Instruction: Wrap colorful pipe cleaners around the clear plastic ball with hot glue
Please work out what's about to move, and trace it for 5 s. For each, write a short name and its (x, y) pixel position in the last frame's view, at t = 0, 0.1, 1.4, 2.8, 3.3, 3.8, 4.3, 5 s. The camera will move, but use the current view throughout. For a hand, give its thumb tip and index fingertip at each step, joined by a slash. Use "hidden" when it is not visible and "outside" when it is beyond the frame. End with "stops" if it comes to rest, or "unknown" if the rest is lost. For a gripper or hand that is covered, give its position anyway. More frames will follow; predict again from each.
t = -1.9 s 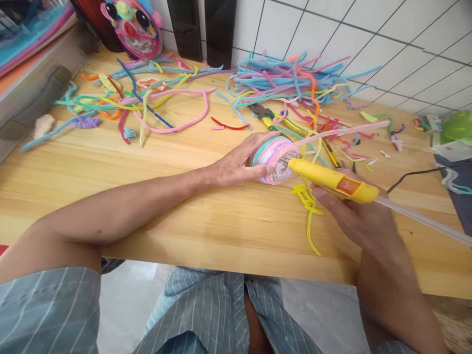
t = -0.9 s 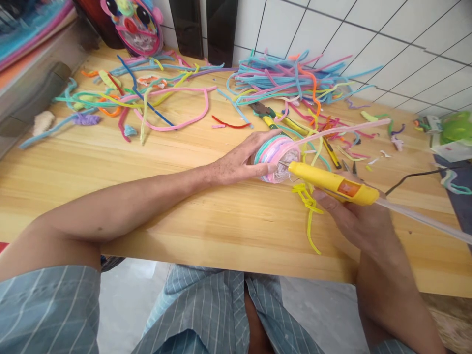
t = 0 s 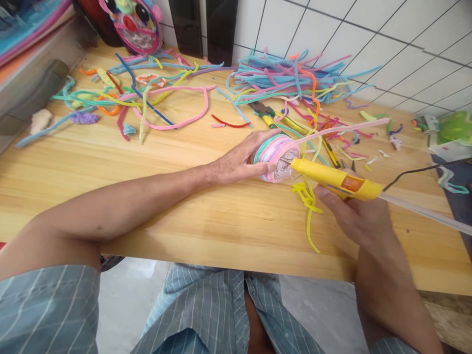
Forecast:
yellow hot glue gun: (341, 181) (341, 181) (340, 181) (344, 178) (451, 180) (438, 183) (419, 187) (419, 187)
right hand: (317, 186)/(324, 195) (316, 186)/(325, 196) (314, 187)/(323, 197) (315, 181)/(318, 185) (418, 178)/(418, 184) unknown

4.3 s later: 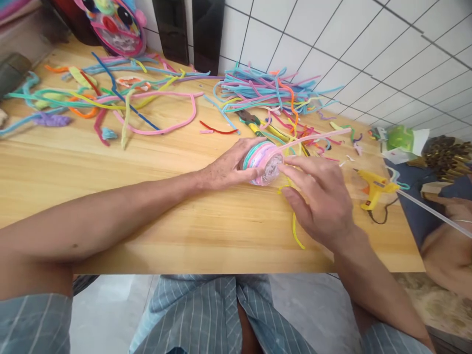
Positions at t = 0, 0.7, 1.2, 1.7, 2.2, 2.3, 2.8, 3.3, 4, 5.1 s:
right hand: (284, 186)/(272, 166) (269, 175)/(263, 161) (268, 178)/(266, 159) (261, 177)/(266, 159) (260, 177)/(266, 160) stops

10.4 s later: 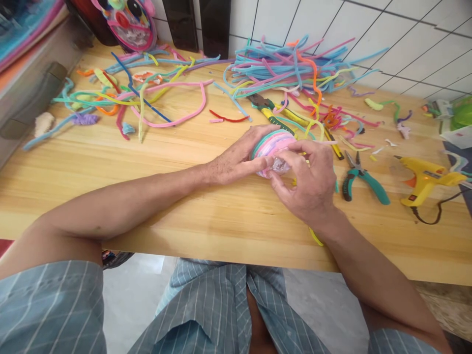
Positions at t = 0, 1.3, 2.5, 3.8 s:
left hand: (274, 165)/(285, 130) (275, 157)/(282, 132) (278, 163)/(284, 135) (271, 154)/(274, 130)
right hand: (269, 169)/(273, 155) (268, 169)/(270, 153) (274, 169)/(276, 153) (263, 172)/(288, 138)

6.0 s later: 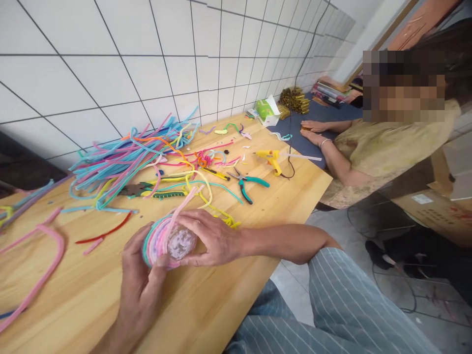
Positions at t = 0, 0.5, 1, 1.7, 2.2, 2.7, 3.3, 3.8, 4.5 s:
left hand: (164, 253)/(149, 227) (168, 246)/(158, 221) (170, 245)/(161, 217) (178, 246)/(169, 216) (188, 255)/(166, 217) (187, 254)/(171, 217) (188, 255)/(169, 216) (180, 251)/(162, 217) (181, 252)/(163, 217)
right hand: (175, 266)/(168, 220) (180, 255)/(172, 215) (181, 251)/(171, 217) (171, 240)/(177, 226) (175, 235)/(178, 226) (173, 234)/(183, 225) (176, 231)/(182, 211) (183, 248)/(172, 212) (179, 255)/(170, 211)

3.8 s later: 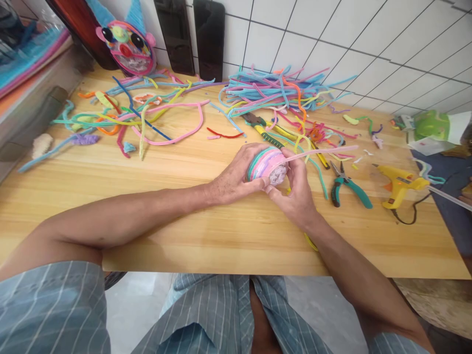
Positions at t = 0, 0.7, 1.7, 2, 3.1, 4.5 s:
left hand: (271, 186)/(274, 150) (271, 187)/(274, 151) (271, 173)/(262, 152) (273, 176)/(264, 156) (272, 175)/(275, 156) (275, 168)/(280, 154)

